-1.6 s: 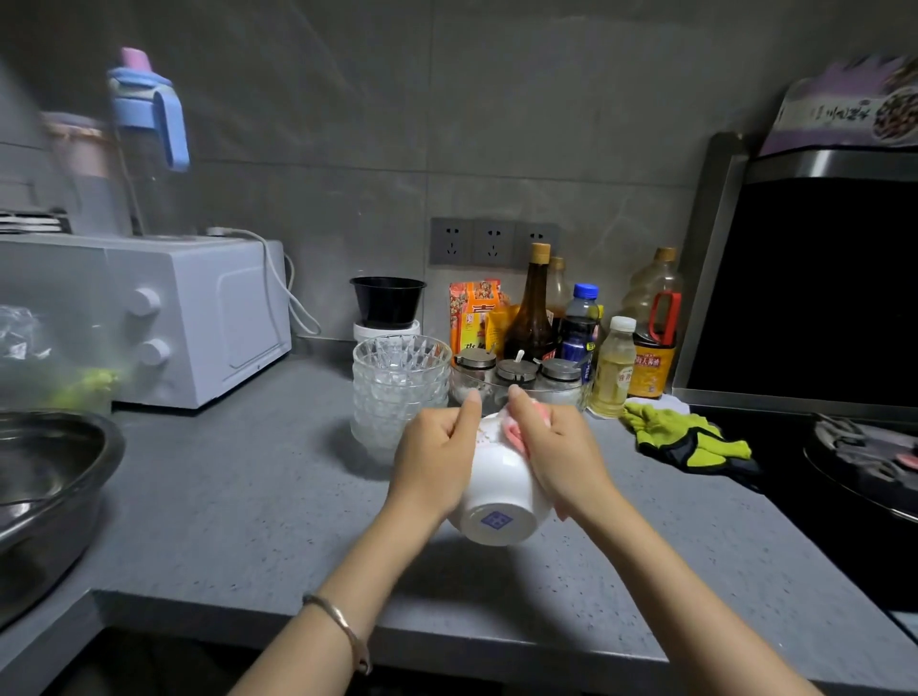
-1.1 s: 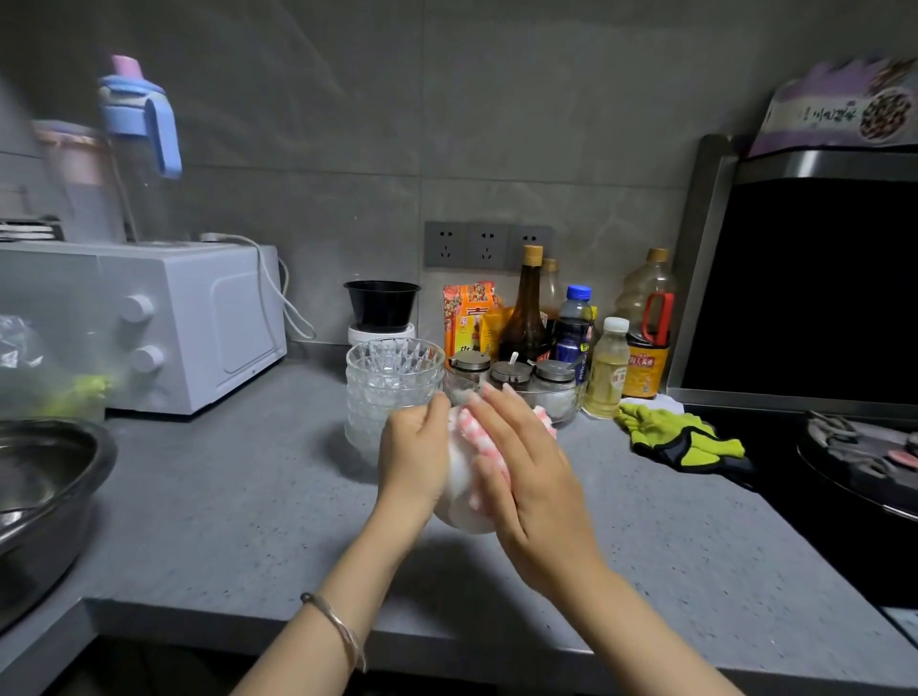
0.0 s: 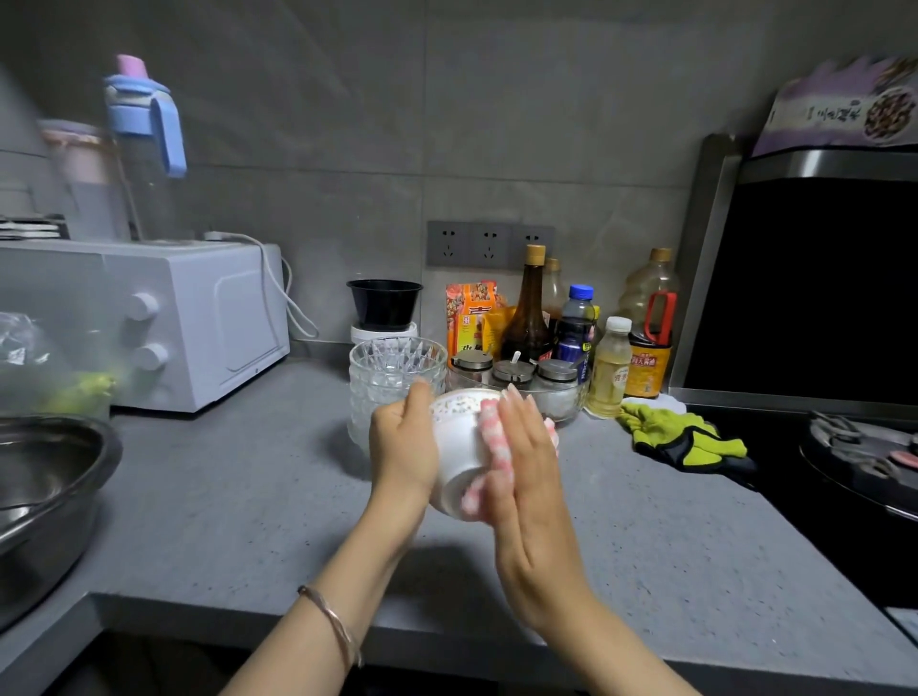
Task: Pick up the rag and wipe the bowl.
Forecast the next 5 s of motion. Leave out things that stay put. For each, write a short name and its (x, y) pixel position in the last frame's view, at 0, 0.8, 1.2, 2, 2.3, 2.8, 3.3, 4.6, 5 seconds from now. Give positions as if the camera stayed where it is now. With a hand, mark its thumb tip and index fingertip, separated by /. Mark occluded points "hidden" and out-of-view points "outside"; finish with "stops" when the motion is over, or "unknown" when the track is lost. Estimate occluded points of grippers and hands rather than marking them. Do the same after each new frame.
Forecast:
white ceramic bowl with blue base mark: (465, 453) (510, 478) (482, 453) (507, 479) (476, 453) (497, 453) (483, 461) (468, 467) (502, 456)
pink and white striped rag: (493, 448) (543, 425) (505, 436) (536, 431) (513, 444) (562, 439) (528, 436) (492, 447) (568, 433)
left hand: (421, 379)/(441, 422) (520, 414)/(516, 441) (485, 383)/(489, 412) (510, 391)/(501, 431) (466, 371)/(480, 404) (452, 377)/(479, 394) (438, 378)/(467, 419) (445, 380)/(470, 417) (440, 390)/(469, 398)
right hand: (500, 457)/(489, 395) (551, 380)/(520, 430) (512, 442)/(505, 381) (546, 383)/(509, 433) (521, 454)/(509, 389) (557, 386)/(514, 413) (543, 408)/(496, 379) (502, 451)/(492, 390) (577, 396)/(534, 391)

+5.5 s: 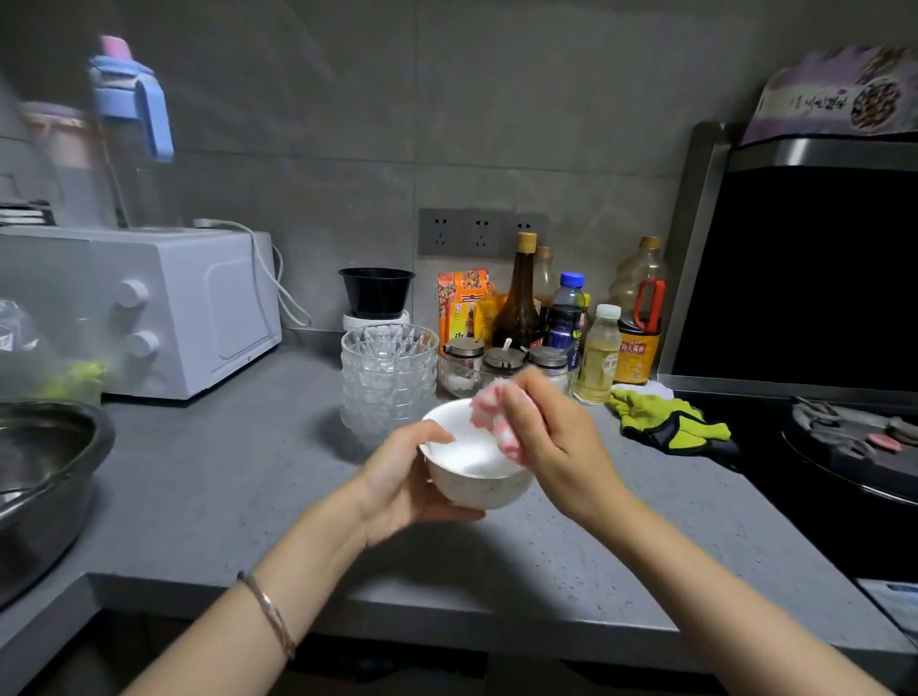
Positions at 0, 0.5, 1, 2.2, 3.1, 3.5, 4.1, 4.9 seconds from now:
white ceramic bowl with blue base mark: (475, 455) (461, 419) (481, 442) (495, 447) (493, 443) (509, 434) (518, 429) (512, 459)
pink and white striped rag: (496, 418) (477, 445) (502, 442) (516, 457) (496, 482) (509, 484) (502, 479) (510, 480)
left hand: (455, 434)/(479, 434) (430, 388)/(443, 376) (454, 405)/(474, 399) (479, 421)/(488, 398) (457, 422)/(477, 409) (496, 441)/(491, 397) (496, 427)/(492, 392) (484, 401)/(508, 418)
right hand: (503, 387)/(493, 409) (487, 487)/(482, 463) (554, 526)/(528, 499) (545, 525)/(526, 481) (500, 521)/(486, 508) (518, 538)/(500, 514) (493, 488)/(477, 473) (552, 557)/(495, 499)

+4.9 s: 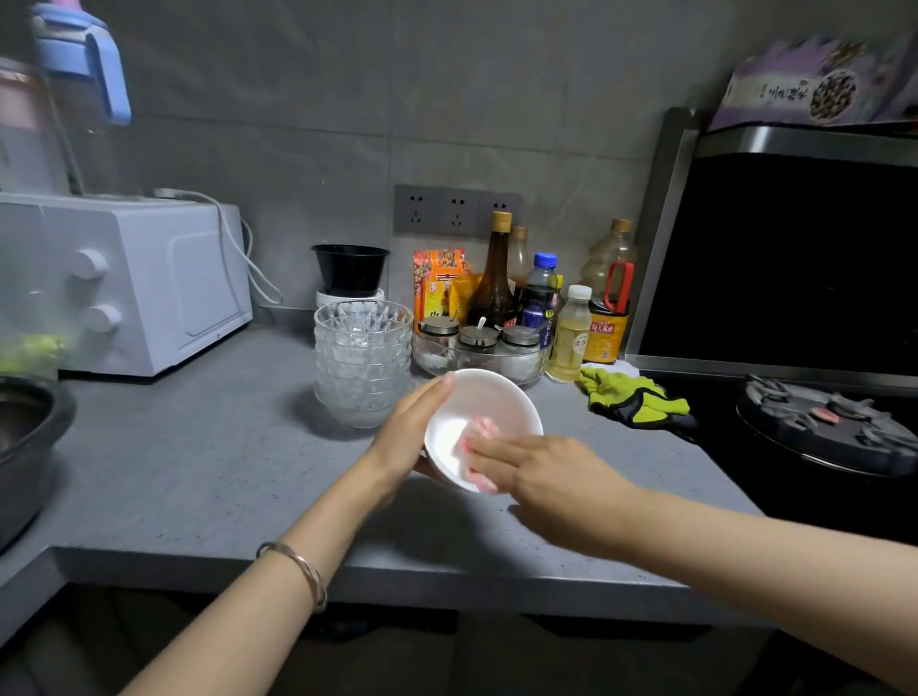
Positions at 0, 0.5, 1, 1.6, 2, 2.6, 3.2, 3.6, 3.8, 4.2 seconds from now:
white ceramic bowl with blue base mark: (482, 426) (472, 419) (471, 432) (472, 456) (453, 437) (471, 434) (479, 434) (491, 432) (485, 419) (494, 439)
pink and white striped rag: (480, 448) (450, 446) (474, 471) (508, 400) (497, 424) (519, 414) (536, 420) (521, 398) (548, 405) (527, 404)
left hand: (455, 371)/(479, 388) (432, 370)/(466, 388) (435, 380)/(468, 395) (437, 371)/(443, 442) (406, 356)/(411, 405) (423, 356)/(446, 385) (453, 353)/(478, 383) (476, 345)/(497, 382) (444, 335)/(479, 359) (487, 350)/(503, 389)
right hand: (519, 518)/(465, 466) (465, 489)/(437, 467) (468, 481)/(464, 476) (495, 398)/(474, 426) (515, 369)/(454, 383) (500, 378)/(504, 426) (514, 366)/(484, 398) (501, 358)/(506, 403) (532, 349)/(487, 382) (504, 357)/(514, 410)

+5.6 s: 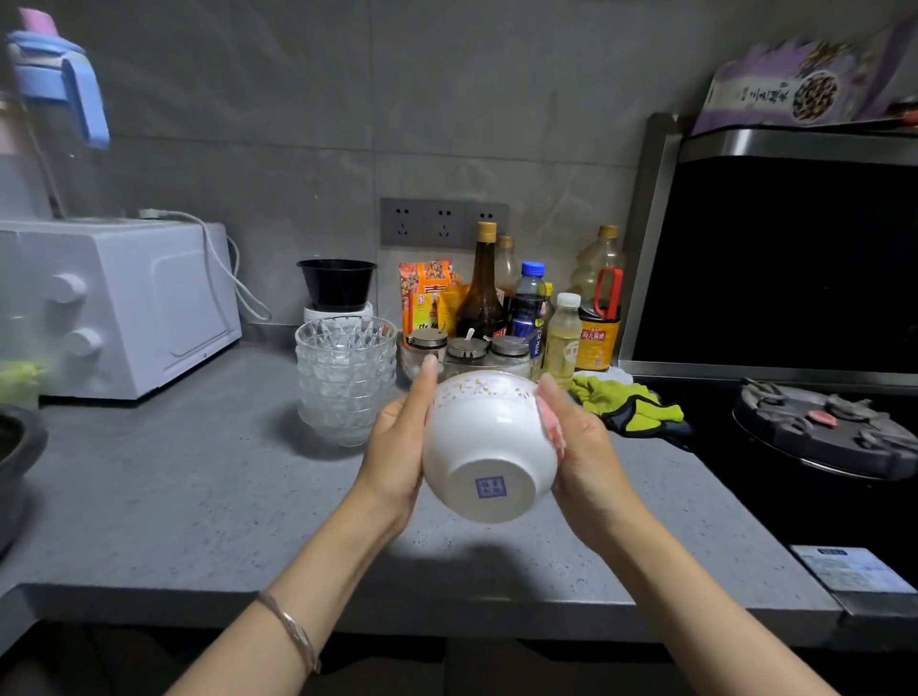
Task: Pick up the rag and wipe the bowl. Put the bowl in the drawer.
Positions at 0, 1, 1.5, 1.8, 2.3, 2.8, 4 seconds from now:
white ceramic bowl with blue base mark: (488, 445) (445, 410) (447, 430) (446, 424) (456, 434) (457, 453) outside
pink and white striped rag: (551, 425) (565, 404) (493, 418) (482, 417) (475, 441) (543, 478) (556, 530)
left hand: (439, 360)/(479, 399) (388, 374)/(429, 378) (398, 386)/(431, 415) (392, 384)/(428, 415) (405, 399)/(450, 426) (404, 396)/(423, 424) outside
right hand: (529, 371)/(487, 397) (605, 366)/(547, 365) (463, 451)/(461, 397) (474, 441)/(470, 389) (473, 458)/(466, 408) (535, 471)/(519, 470) outside

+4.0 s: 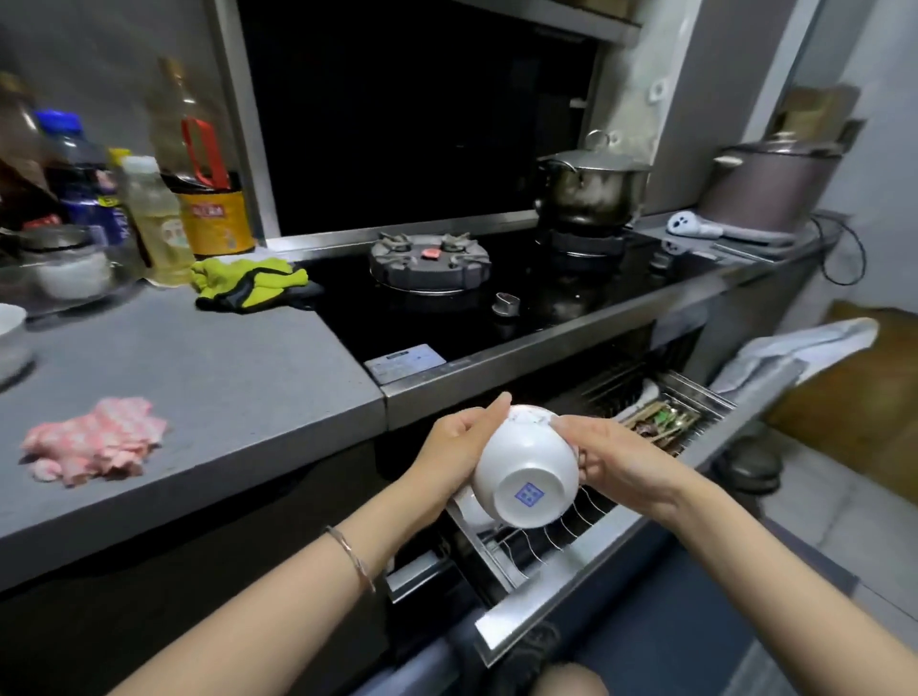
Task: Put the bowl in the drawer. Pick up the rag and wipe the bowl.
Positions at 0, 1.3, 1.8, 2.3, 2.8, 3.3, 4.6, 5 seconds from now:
white ceramic bowl with blue base mark: (525, 466) (552, 464) (544, 470) (536, 476) (541, 473) (541, 473) hidden hidden
pink and white striped rag: (96, 439) (96, 439) (96, 439) (96, 439) (96, 439) (96, 439) (85, 419) outside
left hand: (509, 395)/(521, 430) (531, 488)/(518, 459) (528, 491)/(518, 460) (522, 487)/(517, 461) (536, 486)/(533, 461) (459, 410)/(474, 390) (46, 379)/(27, 354) outside
right hand: (542, 424)/(522, 442) (547, 440)/(547, 445) (536, 443)/(535, 456) (518, 447)/(528, 464) (554, 434)/(557, 429) (484, 393)/(490, 347) (94, 400)/(116, 380) outside

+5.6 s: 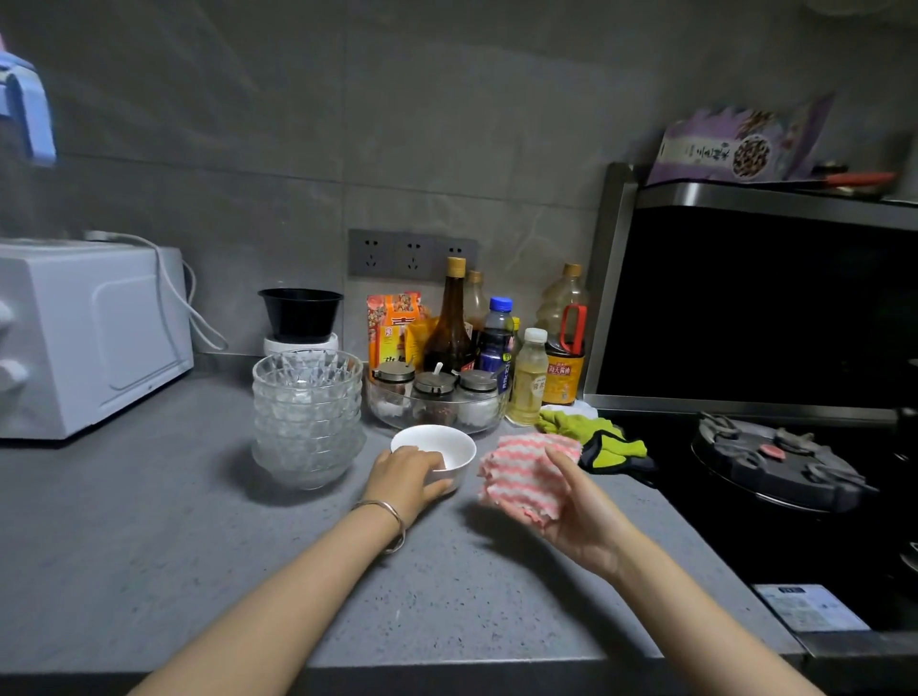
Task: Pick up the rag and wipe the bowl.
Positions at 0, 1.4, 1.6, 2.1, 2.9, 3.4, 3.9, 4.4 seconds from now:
pink and white striped rag: (528, 476) (434, 426) (456, 427) (466, 438) (460, 425) (446, 439) (421, 423) (449, 436)
white ceramic bowl with blue base mark: (435, 453) (424, 479) (438, 476) (441, 484) (422, 475) (424, 494) (411, 480) (431, 493)
left hand: (452, 472)/(438, 466) (403, 376)/(422, 442) (398, 388)/(425, 442) (420, 389)/(421, 461) (375, 395)/(405, 431) (419, 390)/(417, 464) (376, 391)/(403, 436) (400, 392)/(406, 460)
right hand: (539, 447)/(511, 459) (438, 445)/(414, 388) (465, 395)/(420, 391) (456, 387)/(465, 459) (462, 390)/(421, 404) (445, 390)/(438, 471) (430, 420)/(405, 386) (447, 386)/(439, 461)

